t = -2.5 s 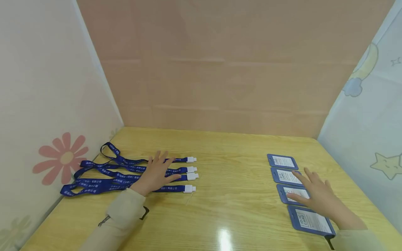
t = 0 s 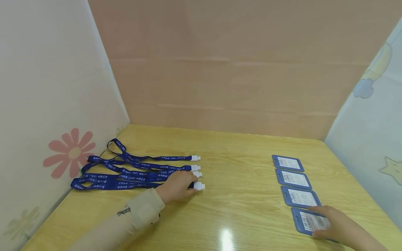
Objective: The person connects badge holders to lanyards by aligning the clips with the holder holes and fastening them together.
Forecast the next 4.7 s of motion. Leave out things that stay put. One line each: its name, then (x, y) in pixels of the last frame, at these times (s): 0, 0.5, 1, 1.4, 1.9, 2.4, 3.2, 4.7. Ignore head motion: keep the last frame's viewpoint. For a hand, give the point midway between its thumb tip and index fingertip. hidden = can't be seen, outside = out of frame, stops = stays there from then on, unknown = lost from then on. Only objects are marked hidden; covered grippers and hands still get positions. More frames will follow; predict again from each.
blue badge holder: (316, 224) (315, 224) (315, 222) (314, 223) (310, 221) (306, 219) stops
left hand: (199, 191) (200, 193) (201, 193) (201, 194) (202, 195) (203, 195) (203, 195) (208, 196)
right hand: (315, 226) (315, 227) (314, 226) (313, 227) (310, 225) (306, 223) (303, 221) (313, 224)

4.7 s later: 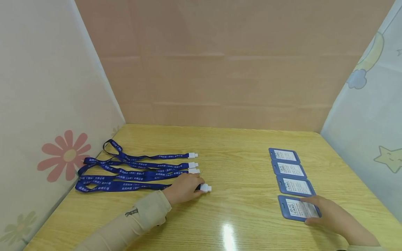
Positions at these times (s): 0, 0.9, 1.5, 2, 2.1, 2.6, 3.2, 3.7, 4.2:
blue lanyard with white clip: (138, 186) (142, 188) (142, 188) (142, 187) (143, 187) (148, 188) (153, 189) (156, 189) (160, 191)
left hand: (206, 192) (207, 189) (210, 196) (212, 196) (212, 196) (218, 195) (222, 195) (226, 195) (229, 198)

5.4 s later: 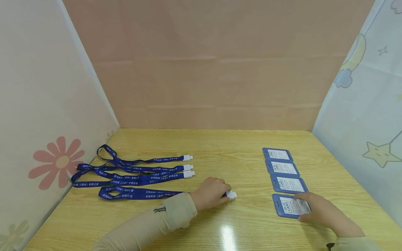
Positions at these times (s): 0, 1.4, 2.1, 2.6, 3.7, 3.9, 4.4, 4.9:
blue lanyard with white clip: (161, 195) (170, 194) (175, 194) (178, 195) (180, 195) (182, 195) (185, 196) (188, 196)
left hand: (233, 200) (242, 203) (248, 203) (252, 203) (254, 205) (255, 206) (258, 207) (261, 206)

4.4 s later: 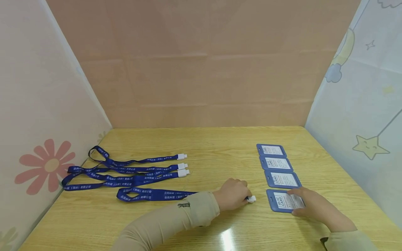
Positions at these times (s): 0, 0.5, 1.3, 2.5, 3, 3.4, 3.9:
blue lanyard with white clip: (180, 195) (183, 195) (187, 195) (193, 195) stops
left hand: (252, 203) (256, 202) (261, 202) (267, 202) (262, 203) (261, 202) (264, 205)

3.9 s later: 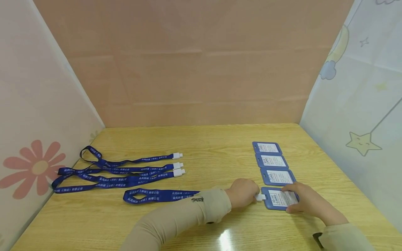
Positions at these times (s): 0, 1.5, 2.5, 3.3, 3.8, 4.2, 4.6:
left hand: (260, 203) (264, 206) (257, 199) (185, 174) (180, 178) stops
right hand: (290, 204) (291, 206) (290, 206) (288, 182) stops

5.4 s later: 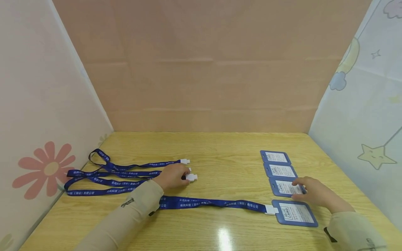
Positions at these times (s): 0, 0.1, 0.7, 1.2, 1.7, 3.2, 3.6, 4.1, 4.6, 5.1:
blue lanyard with white clip: (124, 189) (125, 189) (127, 189) (128, 189) (131, 189) (135, 189) (136, 189) (138, 189) stops
left hand: (192, 182) (193, 182) (194, 182) (196, 181) (198, 180) (203, 180) (204, 181) (206, 180) stops

